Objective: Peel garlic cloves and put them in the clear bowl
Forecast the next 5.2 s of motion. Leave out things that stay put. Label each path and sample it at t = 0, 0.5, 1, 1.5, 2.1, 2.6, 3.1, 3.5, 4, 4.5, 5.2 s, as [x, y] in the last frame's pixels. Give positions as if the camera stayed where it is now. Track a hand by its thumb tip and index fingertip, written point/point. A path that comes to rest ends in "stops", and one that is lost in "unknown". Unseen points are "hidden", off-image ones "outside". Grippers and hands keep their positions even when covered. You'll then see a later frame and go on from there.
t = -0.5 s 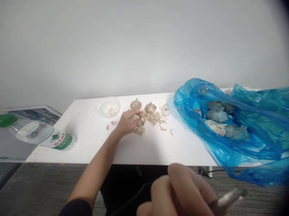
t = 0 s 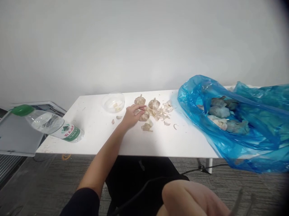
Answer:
metal tweezers: hidden [205, 178] [150, 108] [148, 112] [146, 112] [146, 114] [150, 112] [149, 112] [150, 112] stops

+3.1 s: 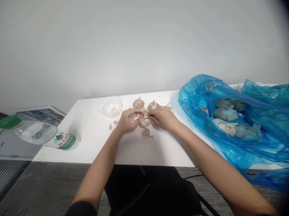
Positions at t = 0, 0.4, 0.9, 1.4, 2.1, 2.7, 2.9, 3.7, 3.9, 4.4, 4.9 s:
garlic bulb: [144, 121] [144, 122] [144, 122] [144, 122] [143, 122] [143, 122] [143, 120] [144, 114] [143, 113] [144, 114] [143, 118]
metal tweezers: [149, 116] [148, 117] [148, 117] [150, 116] [150, 116] [152, 117] [154, 115] [167, 109] [166, 107] [168, 102] [164, 102]
left hand: [139, 119]/[143, 113] [141, 117]/[144, 112] [141, 118]/[145, 112] [141, 117]/[144, 111] [142, 117]/[145, 111] [140, 115]/[142, 109] [138, 113]/[139, 107] [130, 107]/[129, 103] [130, 106]/[129, 103] [131, 107]/[129, 104] [141, 116]/[141, 109]
right hand: [151, 116]/[150, 119] [149, 116]/[149, 117] [151, 116]/[149, 119] [151, 117]/[149, 118] [151, 117]/[150, 120] [151, 119]/[150, 121] [154, 116]/[153, 118] [165, 111]/[165, 112] [167, 108]/[168, 110] [170, 103]/[170, 105] [163, 104]/[162, 104]

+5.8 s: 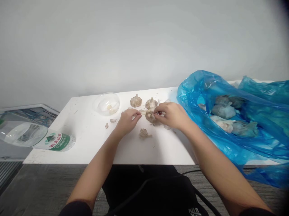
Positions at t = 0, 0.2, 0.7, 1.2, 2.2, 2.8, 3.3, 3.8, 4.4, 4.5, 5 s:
garlic bulb: [151, 116] [152, 115] [158, 115] [142, 105] [142, 105] [143, 105] [141, 102] [141, 100] [142, 103] [142, 103] [135, 99]
metal tweezers: [157, 112] [161, 112] [169, 113] [162, 104] [156, 107] [155, 107] [153, 107] [151, 105] [153, 107] [152, 107] [144, 114]
left hand: [141, 116]/[141, 115] [142, 113]/[142, 110] [154, 108]/[148, 116] [136, 102]/[134, 111] [135, 102]/[132, 111] [138, 102]/[134, 109] [136, 99]/[134, 107] [134, 98]/[132, 107] [135, 100]/[132, 109] [135, 100]/[132, 109] [128, 97]/[128, 107]
right hand: [157, 115]/[156, 116] [160, 114]/[158, 116] [169, 116]/[166, 119] [161, 106]/[159, 107] [156, 108]/[155, 111] [156, 107]/[155, 111] [155, 108]/[155, 112] [153, 107]/[152, 109] [153, 108]/[153, 111] [154, 108]/[153, 111] [147, 115]/[146, 120]

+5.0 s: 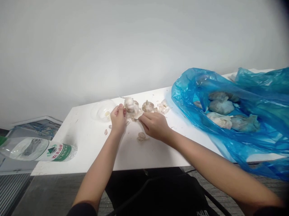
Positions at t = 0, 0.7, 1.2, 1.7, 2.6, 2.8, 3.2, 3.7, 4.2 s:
garlic bulb: [130, 105] [134, 107] [134, 108] [131, 106] [134, 108] [135, 108] [135, 110] [138, 111] [135, 108]
metal tweezers: [140, 119] [145, 110] [144, 112] [146, 108] [143, 111] [146, 108] [150, 106] [150, 105] [145, 113]
left hand: [123, 103]/[125, 112] [127, 104]/[127, 113] [128, 104]/[127, 114] [123, 102]/[124, 112] [128, 103]/[128, 113] [129, 104]/[129, 114] [130, 109]/[131, 116] [133, 111]/[133, 118] [129, 106]/[128, 116]
right hand: [142, 119]/[143, 124] [147, 111]/[145, 113] [147, 113]/[145, 116] [150, 109]/[148, 111] [147, 112]/[143, 114] [150, 109]/[147, 111] [150, 107]/[148, 108] [153, 106]/[150, 108] [149, 113]/[146, 116]

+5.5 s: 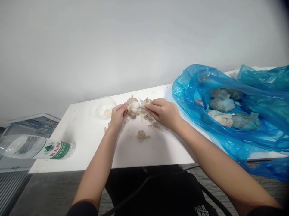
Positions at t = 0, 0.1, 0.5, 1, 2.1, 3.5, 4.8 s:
metal tweezers: [144, 106] [144, 106] [144, 105] [144, 106] [142, 109] [143, 109] [139, 114]
right hand: [147, 108]/[145, 109] [148, 108]/[145, 109] [148, 107]/[144, 106] [148, 107]/[144, 107] [147, 110]/[143, 110] [146, 109]/[142, 110] [143, 115]/[142, 119]

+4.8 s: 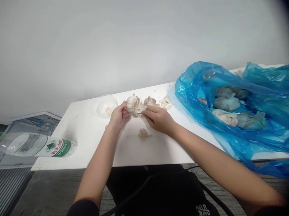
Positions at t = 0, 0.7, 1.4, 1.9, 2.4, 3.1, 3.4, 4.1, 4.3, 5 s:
garlic bulb: [133, 104] [133, 105] [133, 106] [133, 106] [131, 104] [133, 105] [134, 105] [136, 108] [139, 112] [136, 108]
metal tweezers: [141, 113] [142, 109] [143, 108] [142, 110] [143, 110] [142, 110] [142, 111] [148, 108] [152, 98] [146, 102]
left hand: [126, 101]/[124, 110] [127, 100]/[124, 111] [127, 100]/[124, 111] [128, 100]/[124, 111] [123, 100]/[122, 109] [127, 101]/[126, 110] [126, 100]/[126, 110] [130, 103]/[127, 114] [134, 108]/[131, 118] [130, 104]/[127, 114]
right hand: [146, 114]/[144, 117] [146, 110]/[143, 111] [146, 110]/[143, 110] [145, 111]/[142, 113] [146, 111]/[144, 113] [145, 111]/[143, 113] [146, 111]/[143, 114] [148, 110]/[147, 110] [154, 102]/[150, 101] [151, 106]/[147, 102]

